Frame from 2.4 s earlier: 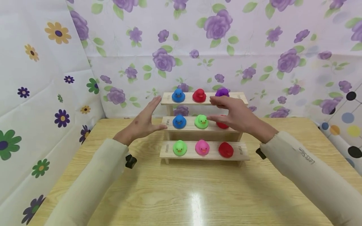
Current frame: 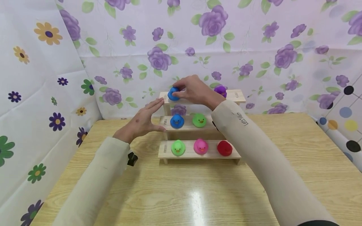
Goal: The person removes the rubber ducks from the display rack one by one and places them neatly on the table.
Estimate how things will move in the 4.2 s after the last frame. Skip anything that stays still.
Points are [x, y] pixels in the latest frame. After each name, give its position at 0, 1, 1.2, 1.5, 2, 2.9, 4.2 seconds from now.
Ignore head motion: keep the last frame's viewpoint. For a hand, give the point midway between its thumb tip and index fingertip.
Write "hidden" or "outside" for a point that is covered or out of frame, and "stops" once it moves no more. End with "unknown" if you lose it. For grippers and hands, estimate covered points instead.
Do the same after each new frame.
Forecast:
blue rubber duck: [174, 94] [194, 92] [201, 97] [216, 103] [229, 112] [250, 123] [253, 140]
right hand: [171, 93] [193, 90] [201, 95] [214, 100] [228, 110] [249, 120] [252, 137]

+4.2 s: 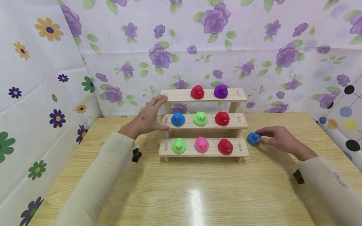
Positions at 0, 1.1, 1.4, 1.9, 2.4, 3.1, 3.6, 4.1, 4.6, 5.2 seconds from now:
right hand: [252, 136] [252, 118] [247, 108] [242, 97] [228, 92] [213, 85] [204, 87] [198, 87] [196, 87] [195, 91]

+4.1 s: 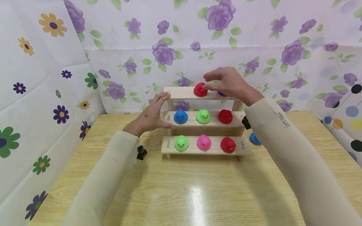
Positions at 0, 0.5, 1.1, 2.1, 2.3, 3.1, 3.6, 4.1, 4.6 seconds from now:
red rubber duck: [200, 90] [200, 90] [200, 90] [209, 89] [215, 89] [236, 93] [244, 96] [253, 101] [265, 107]
right hand: [202, 84] [200, 84] [198, 89] [208, 88] [214, 88] [235, 93] [243, 95] [252, 100] [264, 107]

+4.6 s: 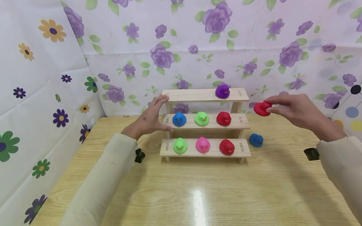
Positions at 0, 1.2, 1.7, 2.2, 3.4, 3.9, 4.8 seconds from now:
red rubber duck: [262, 109] [272, 131] [271, 139] stops
right hand: [262, 108] [270, 130] [269, 137] [268, 139] [269, 133] [264, 117] [242, 97]

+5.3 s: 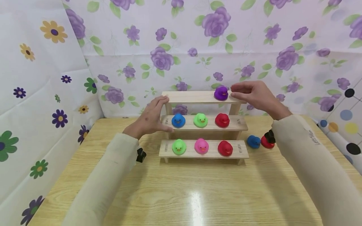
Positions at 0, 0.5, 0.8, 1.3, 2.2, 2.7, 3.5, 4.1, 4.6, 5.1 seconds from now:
purple rubber duck: [221, 94] [221, 93] [221, 93] [225, 93] [249, 100] [270, 110] [281, 130] [283, 138] [281, 141] [281, 141]
right hand: [227, 92] [221, 92] [220, 92] [225, 92] [251, 99] [271, 109] [283, 129] [283, 137] [282, 139] [281, 140]

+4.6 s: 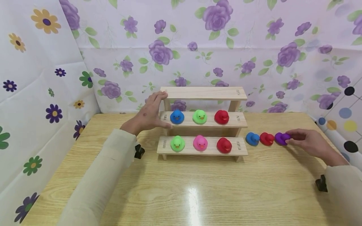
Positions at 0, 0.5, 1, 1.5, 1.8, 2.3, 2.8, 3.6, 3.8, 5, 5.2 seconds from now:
right hand: [281, 137] [280, 138] [281, 131] [269, 120] [260, 117] [237, 114] [221, 111] [196, 108] [192, 109] [173, 115] [172, 117]

